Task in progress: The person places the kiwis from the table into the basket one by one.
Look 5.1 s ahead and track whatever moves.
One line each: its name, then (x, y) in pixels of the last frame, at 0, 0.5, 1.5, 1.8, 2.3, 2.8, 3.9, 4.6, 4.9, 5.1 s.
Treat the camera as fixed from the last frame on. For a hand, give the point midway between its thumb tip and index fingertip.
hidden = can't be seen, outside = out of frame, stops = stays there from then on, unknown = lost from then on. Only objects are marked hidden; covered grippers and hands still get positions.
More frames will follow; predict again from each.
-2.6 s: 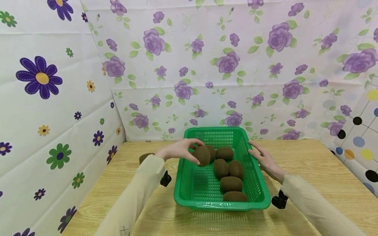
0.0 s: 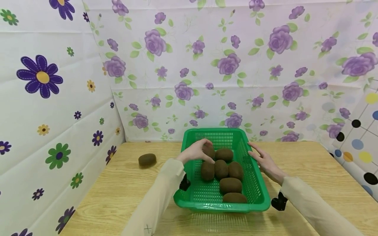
brown kiwi: (147, 160) (147, 160) (147, 160) (147, 160) (147, 160) (147, 159) (148, 156) (163, 150) (171, 149) (178, 149)
left hand: (211, 151) (202, 145) (161, 141) (152, 148) (145, 154) (146, 157) (145, 155) (160, 149) (167, 147) (174, 147)

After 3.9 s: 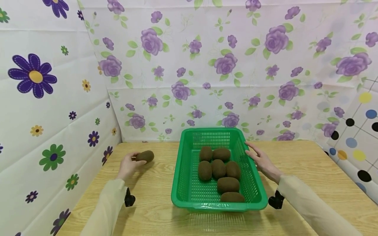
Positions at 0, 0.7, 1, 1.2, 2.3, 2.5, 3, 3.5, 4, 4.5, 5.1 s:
brown kiwi: (145, 157) (160, 150) (168, 149) (175, 149) (204, 168) (205, 173) (210, 168) (208, 175) (209, 179) (207, 184) (205, 188)
left hand: (142, 156) (157, 149) (164, 147) (171, 147) (199, 164) (201, 169) (205, 164) (204, 171) (203, 175) (201, 179) (200, 182)

